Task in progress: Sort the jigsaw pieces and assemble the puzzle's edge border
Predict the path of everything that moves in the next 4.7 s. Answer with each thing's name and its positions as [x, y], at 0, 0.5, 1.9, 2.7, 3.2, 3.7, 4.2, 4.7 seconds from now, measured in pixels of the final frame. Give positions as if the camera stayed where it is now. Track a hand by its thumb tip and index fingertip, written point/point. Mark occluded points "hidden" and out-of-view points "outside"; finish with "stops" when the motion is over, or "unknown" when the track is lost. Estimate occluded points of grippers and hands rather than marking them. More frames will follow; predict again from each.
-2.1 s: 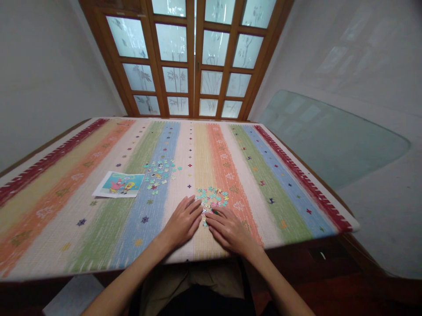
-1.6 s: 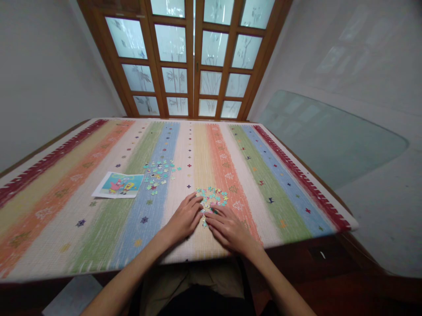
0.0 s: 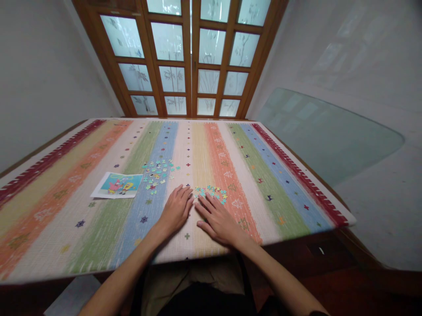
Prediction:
pile of colorful jigsaw pieces: [212, 197] [213, 196] [217, 192] [208, 179] [213, 177] [210, 168] stops
left hand: [191, 201]/[194, 192] [186, 202]/[190, 195] [186, 204]/[189, 195] [208, 187]/[203, 173] [217, 184]/[209, 168] [213, 169]/[209, 161] [198, 173]/[199, 164] [145, 167]/[151, 165]
right hand: [197, 224]/[193, 205] [195, 217]/[193, 196] [200, 208]/[196, 194] [210, 171]/[206, 161] [216, 182]/[215, 170] [213, 171]/[210, 164] [211, 188]/[205, 178] [206, 187]/[204, 174]

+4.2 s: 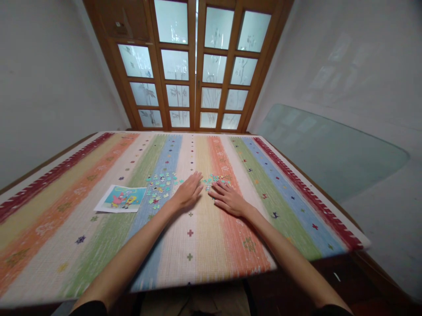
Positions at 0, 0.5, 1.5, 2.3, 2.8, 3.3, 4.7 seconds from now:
left hand: [201, 187]/[203, 177] [150, 181]/[156, 179] [149, 193]/[156, 189] [150, 191]/[151, 189] [152, 186]/[152, 186] [154, 188]/[155, 188] [170, 188]/[169, 188]
right hand: [214, 203]/[208, 193] [209, 202]/[207, 188] [209, 200]/[205, 194] [209, 202]/[206, 202] [208, 203]/[207, 205] [209, 203]/[207, 205] [207, 203]/[203, 202]

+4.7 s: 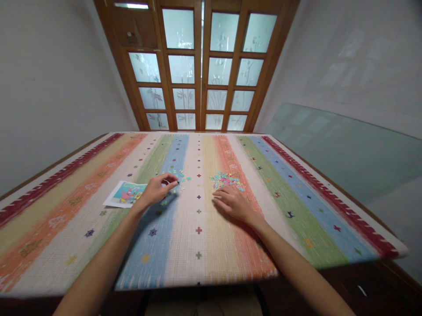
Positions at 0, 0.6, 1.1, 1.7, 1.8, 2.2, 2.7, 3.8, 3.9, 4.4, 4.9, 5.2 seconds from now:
small jigsaw piece: [178, 183] [209, 205] [209, 211] [208, 218] [209, 219] stops
small jigsaw piece: hidden hidden hidden hidden hidden hidden hidden hidden hidden [165, 173] [202, 218] [206, 221]
left hand: [177, 183]/[177, 184] [207, 205]/[208, 205] [207, 211]/[209, 212] [194, 213]/[199, 214] [194, 213]/[199, 214] [194, 212]/[198, 214] [192, 210]/[196, 213] [162, 173]/[162, 175] [163, 173]/[162, 175] [166, 172]/[165, 172] [201, 217]/[201, 217] [204, 220]/[204, 220]
right hand: [216, 200]/[212, 199] [214, 206]/[211, 208] [212, 212]/[212, 215] [212, 219]/[214, 223] [213, 219]/[213, 223] [212, 221]/[212, 222] stops

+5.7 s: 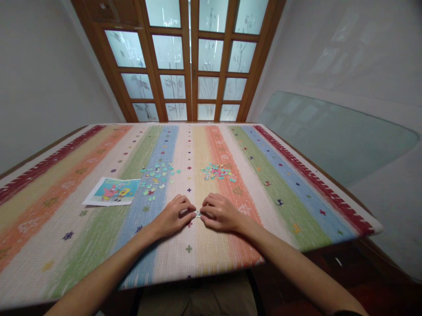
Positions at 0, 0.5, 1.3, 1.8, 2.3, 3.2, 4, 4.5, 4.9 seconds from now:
small jigsaw piece: hidden hidden hidden hidden hidden [182, 183] [202, 209] [203, 213] [202, 213]
left hand: [195, 214]/[196, 215] [195, 215]/[198, 215] [173, 185]/[176, 185] [142, 167]/[142, 165] unknown
right hand: [202, 216]/[203, 217] [202, 217]/[201, 215] [203, 216]/[202, 214] [202, 216]/[202, 214] [202, 216]/[202, 215] [202, 213]/[201, 204] [204, 215]/[203, 210] stops

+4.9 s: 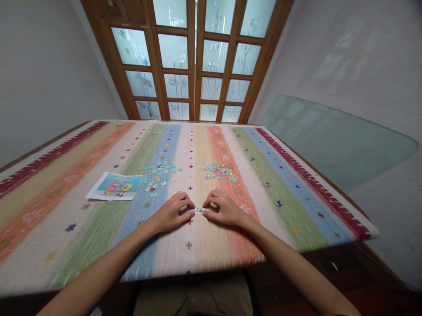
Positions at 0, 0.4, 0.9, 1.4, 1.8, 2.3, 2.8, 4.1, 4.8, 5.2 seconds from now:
left hand: [193, 213]/[194, 214] [193, 213]/[193, 215] [193, 215]/[193, 214] [193, 214]/[192, 215] [193, 214]/[192, 214] [193, 213]/[192, 214] [192, 213]/[192, 213] [150, 181]/[151, 179] [150, 168]/[154, 167] [166, 173]/[165, 174]

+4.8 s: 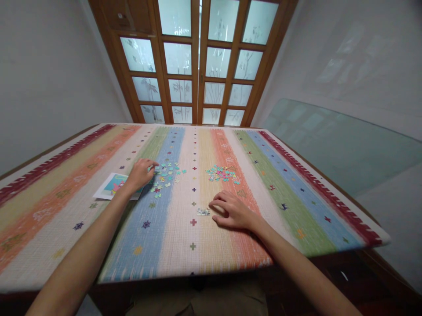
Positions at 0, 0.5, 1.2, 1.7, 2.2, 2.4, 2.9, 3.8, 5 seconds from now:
small jigsaw piece: hidden hidden hidden hidden [170, 174] [173, 174] [212, 203] [213, 212] [212, 212]
left hand: [155, 169]/[159, 169] [170, 174]/[169, 175] [170, 175]/[169, 175] [169, 175]/[169, 176] [170, 174]/[169, 175] [174, 172]/[171, 174] [210, 204]/[207, 203] [201, 216]/[202, 211] [204, 217]/[210, 218]
right hand: [215, 216]/[211, 211] [214, 217]/[211, 211] [215, 216]/[212, 212] [215, 215]/[212, 212] [215, 216]/[212, 212] [214, 215]/[212, 211] [216, 208]/[213, 200] [215, 215]/[214, 213] [215, 214]/[215, 215]

